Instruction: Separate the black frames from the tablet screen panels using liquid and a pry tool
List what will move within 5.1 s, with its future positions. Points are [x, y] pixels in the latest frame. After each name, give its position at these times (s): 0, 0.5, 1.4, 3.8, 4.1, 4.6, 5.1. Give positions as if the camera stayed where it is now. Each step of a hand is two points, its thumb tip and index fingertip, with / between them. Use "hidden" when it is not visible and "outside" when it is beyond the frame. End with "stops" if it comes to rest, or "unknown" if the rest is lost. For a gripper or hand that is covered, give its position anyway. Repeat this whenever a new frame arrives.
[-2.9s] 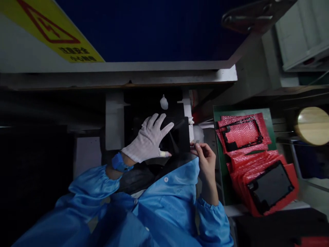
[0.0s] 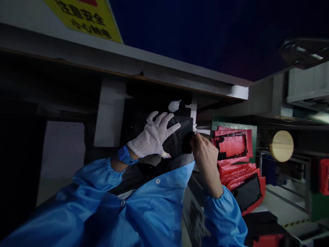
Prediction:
small white squeeze bottle: [174, 106] [174, 106] [174, 106] [216, 115] [230, 162] [204, 168] [200, 167]
small thin pry blade: [195, 134] [195, 134] [194, 134] [194, 144] stops
left hand: [168, 152]/[178, 123] [168, 153]/[179, 124] [167, 153]/[179, 124] [195, 134]/[191, 132] stops
right hand: [193, 139]/[191, 141] [193, 139]/[190, 141] [191, 137]/[192, 142] [215, 117]/[219, 119] [231, 162]/[227, 159] [202, 167]/[202, 164] [196, 163]/[199, 164]

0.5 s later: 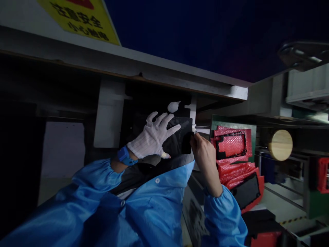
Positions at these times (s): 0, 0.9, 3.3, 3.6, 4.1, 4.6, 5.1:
small white squeeze bottle: [173, 107] [173, 107] [216, 117] [229, 162] [204, 169] [200, 167] [198, 165]
small thin pry blade: [194, 134] [194, 135] [194, 145] stops
left hand: [167, 153]/[178, 125] [167, 153]/[178, 124] [194, 134]/[190, 132] [193, 134]/[192, 132] [193, 134]/[192, 133] [194, 134]/[192, 132] [195, 135]/[192, 132]
right hand: [192, 139]/[190, 142] [191, 137]/[191, 143] [213, 119]/[218, 120] [229, 163]/[225, 159] [201, 168]/[202, 164] [196, 163]/[198, 165] [192, 160]/[196, 163]

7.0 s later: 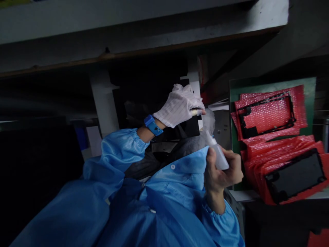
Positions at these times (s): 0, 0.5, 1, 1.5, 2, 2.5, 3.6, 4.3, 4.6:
small white squeeze bottle: [218, 155] [228, 101] [197, 72] [192, 71] stops
small thin pry blade: [200, 124] [200, 124] [200, 124] [200, 124] [200, 124] [201, 111] [201, 108] stops
left hand: [209, 111]/[200, 109] [203, 110]/[200, 108] [203, 112]/[198, 107] [203, 110]/[199, 109] [201, 110]/[200, 104] [200, 105]/[201, 100] [171, 140]/[174, 105] stops
right hand: [210, 147]/[215, 152] [219, 101]/[232, 100] [194, 80]/[197, 73] [189, 78]/[190, 70] [207, 100]/[208, 102] [201, 114]/[201, 119] [200, 116]/[196, 121] [198, 115]/[198, 120] [198, 114]/[201, 122]

